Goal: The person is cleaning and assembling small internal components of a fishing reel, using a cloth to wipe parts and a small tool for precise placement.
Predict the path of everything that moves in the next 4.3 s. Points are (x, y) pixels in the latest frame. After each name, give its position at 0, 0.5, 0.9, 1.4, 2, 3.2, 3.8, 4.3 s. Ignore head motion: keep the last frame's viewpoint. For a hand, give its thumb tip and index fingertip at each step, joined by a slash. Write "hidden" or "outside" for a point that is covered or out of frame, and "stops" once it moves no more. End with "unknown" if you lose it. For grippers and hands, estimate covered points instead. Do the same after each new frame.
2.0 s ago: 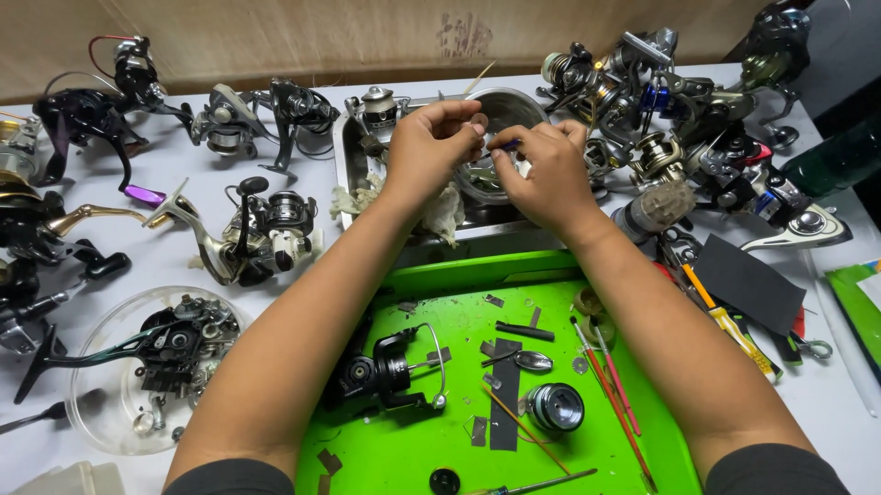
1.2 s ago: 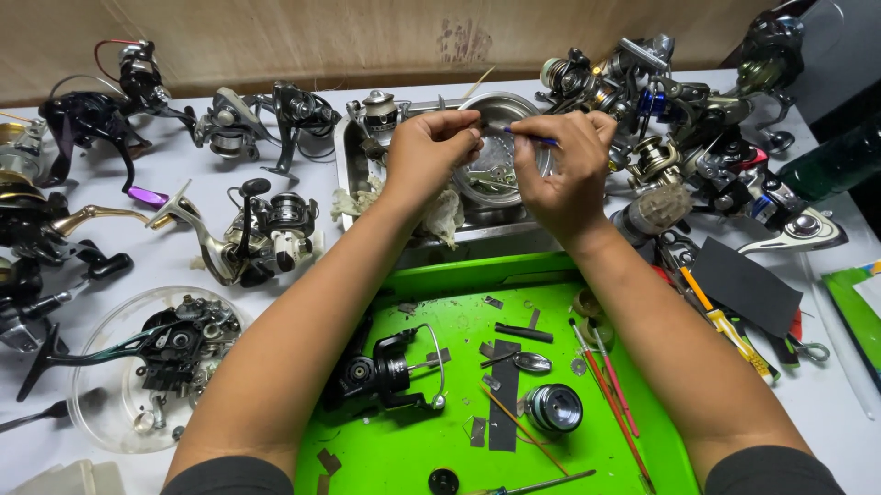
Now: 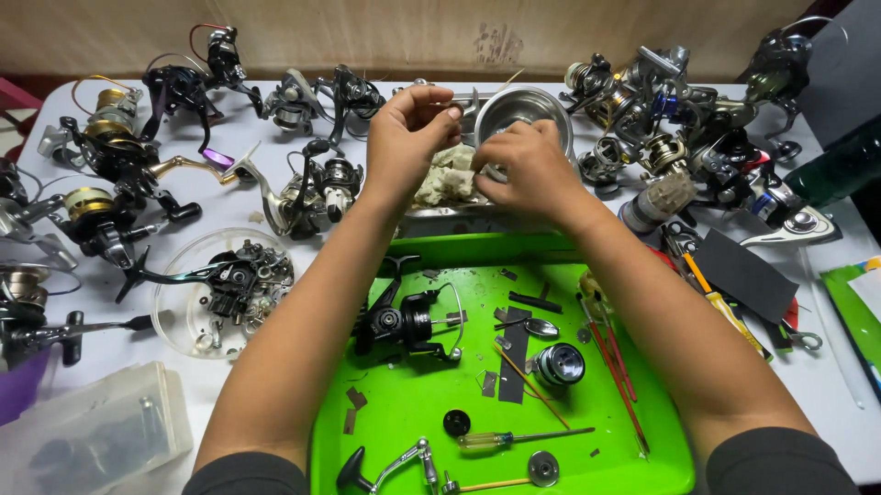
stained off-white cloth: (452, 179) (489, 162) (485, 176) (476, 173) (473, 172) (477, 178) stops
left hand: (457, 111)/(454, 98) (485, 159)/(483, 141) (482, 159)/(484, 144) (464, 153)/(471, 133) (469, 146)/(469, 132) (478, 148)/(480, 142) stops
right hand: (477, 179)/(477, 174) (490, 130)/(487, 131) (487, 134)/(484, 136) (480, 142)/(483, 144) (493, 129)/(468, 137) (484, 152)/(480, 157) (485, 147)/(481, 154) (479, 149)/(476, 144)

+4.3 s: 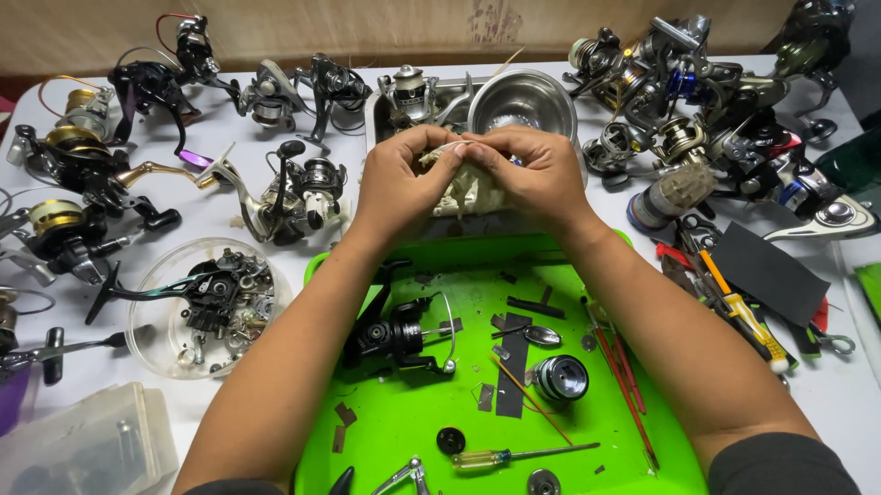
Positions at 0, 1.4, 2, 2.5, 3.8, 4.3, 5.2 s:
left hand: (463, 150)/(466, 142) (448, 147)/(454, 140) (467, 160)/(466, 138) (461, 152)/(460, 144) (455, 158)/(457, 155) (454, 157)/(456, 155) (470, 155)/(459, 122)

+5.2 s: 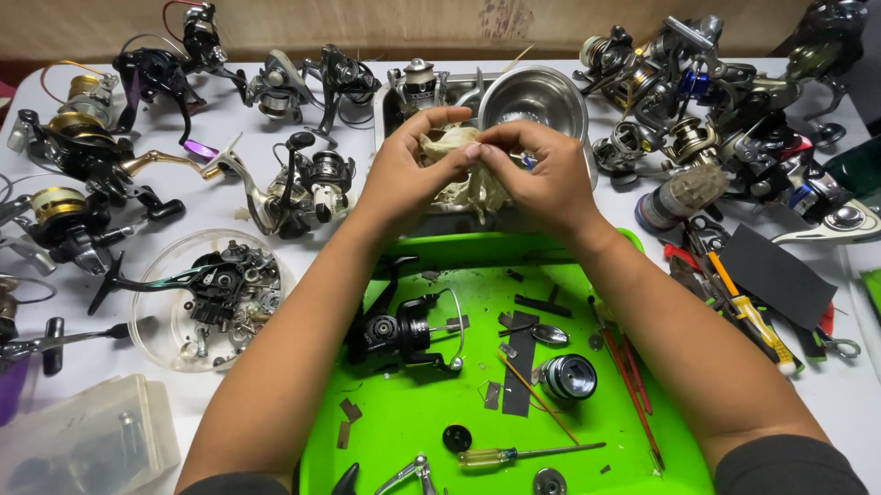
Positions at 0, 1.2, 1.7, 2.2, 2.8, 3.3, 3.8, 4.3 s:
left hand: (483, 150)/(471, 116) (470, 134)/(475, 155) (462, 124)/(473, 140) (447, 122)/(461, 143) (464, 123)/(459, 165) (496, 142)/(469, 177) (481, 149)/(480, 154) (468, 151)/(472, 142)
right hand: (480, 148)/(477, 140) (490, 138)/(483, 135) (493, 130)/(491, 133) (499, 123)/(498, 127) (483, 139)/(489, 132) (474, 151)/(471, 146) (493, 141)/(485, 131) (481, 152)/(481, 143)

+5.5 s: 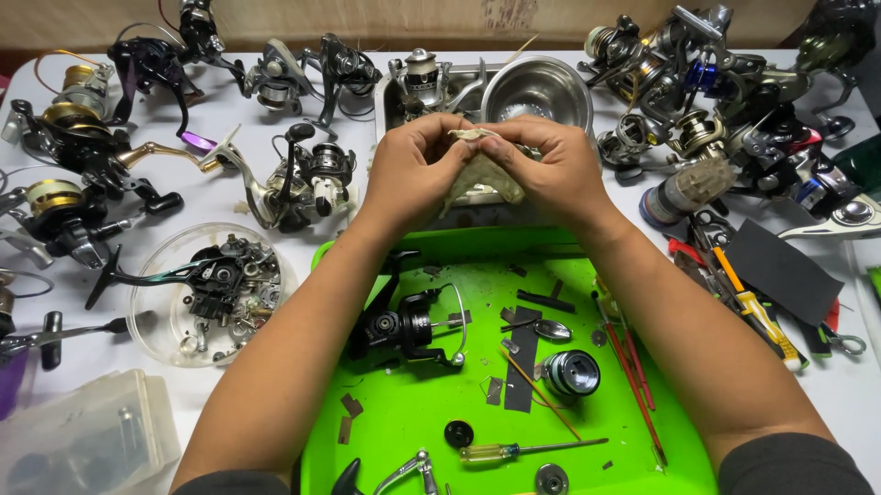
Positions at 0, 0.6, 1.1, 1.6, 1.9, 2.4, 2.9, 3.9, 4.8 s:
stained off-white cloth: (479, 170) (491, 166) (496, 173) (486, 171) (487, 172) (484, 170) (485, 170) (491, 177) (495, 180)
left hand: (474, 141)/(482, 131) (480, 138)/(482, 116) (484, 143)/(485, 122) (476, 147)/(480, 140) (472, 140)/(476, 139) (471, 143)/(478, 141) (484, 141)/(483, 136) (468, 142)/(477, 137) (484, 147)/(481, 149)
right hand: (481, 139)/(474, 131) (496, 122)/(486, 130) (493, 132)/(472, 141) (495, 132)/(490, 136) (487, 141)/(486, 143) (485, 136)/(473, 131) (488, 134)/(484, 152) (486, 141)/(484, 139) (497, 142)/(500, 150)

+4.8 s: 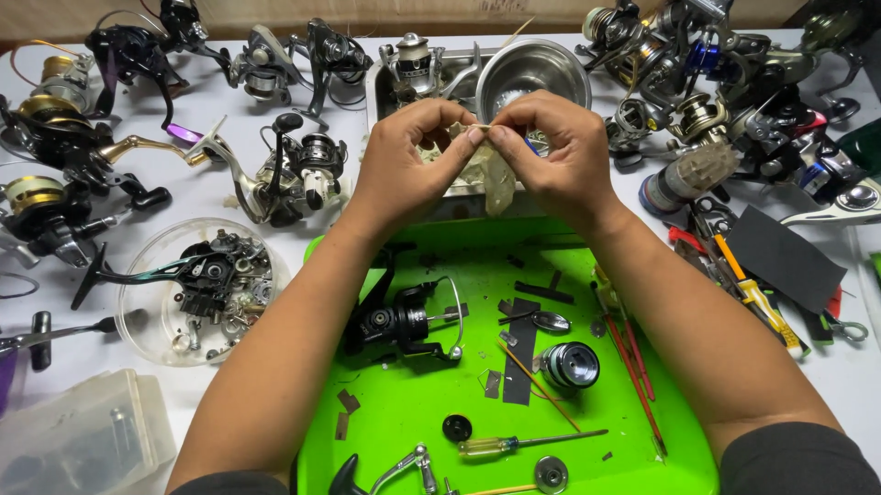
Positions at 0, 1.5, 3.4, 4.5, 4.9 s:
stained off-white cloth: (490, 169) (482, 165) (476, 152) hidden hidden
small dark washer: hidden hidden (589, 316) (585, 354) (580, 360)
left hand: (479, 135)/(475, 136) (472, 137)/(478, 137) (467, 132)/(462, 124) unknown
right hand: (492, 129)/(495, 138) (497, 131)/(478, 129) (599, 321)/(591, 304) (591, 353)/(587, 346) (615, 363)/(586, 358)

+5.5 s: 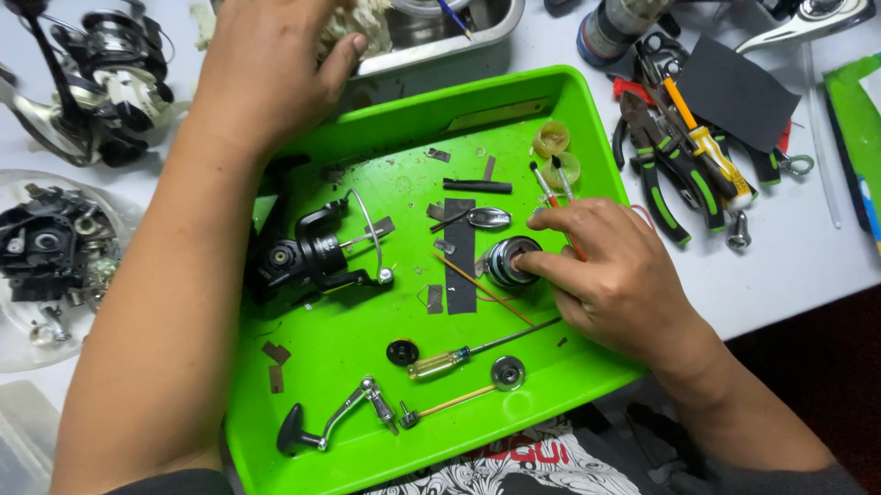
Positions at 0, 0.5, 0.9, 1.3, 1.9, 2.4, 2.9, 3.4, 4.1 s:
stained off-white cloth: (358, 28) (356, 12) (353, 31) (363, 33) (362, 26) (363, 25) (364, 21) (361, 13) (355, 10)
left hand: (357, 43)/(341, 10) outside outside outside outside outside outside outside outside
right hand: (559, 257)/(522, 259) (581, 13)/(567, 5) outside outside outside outside outside outside outside

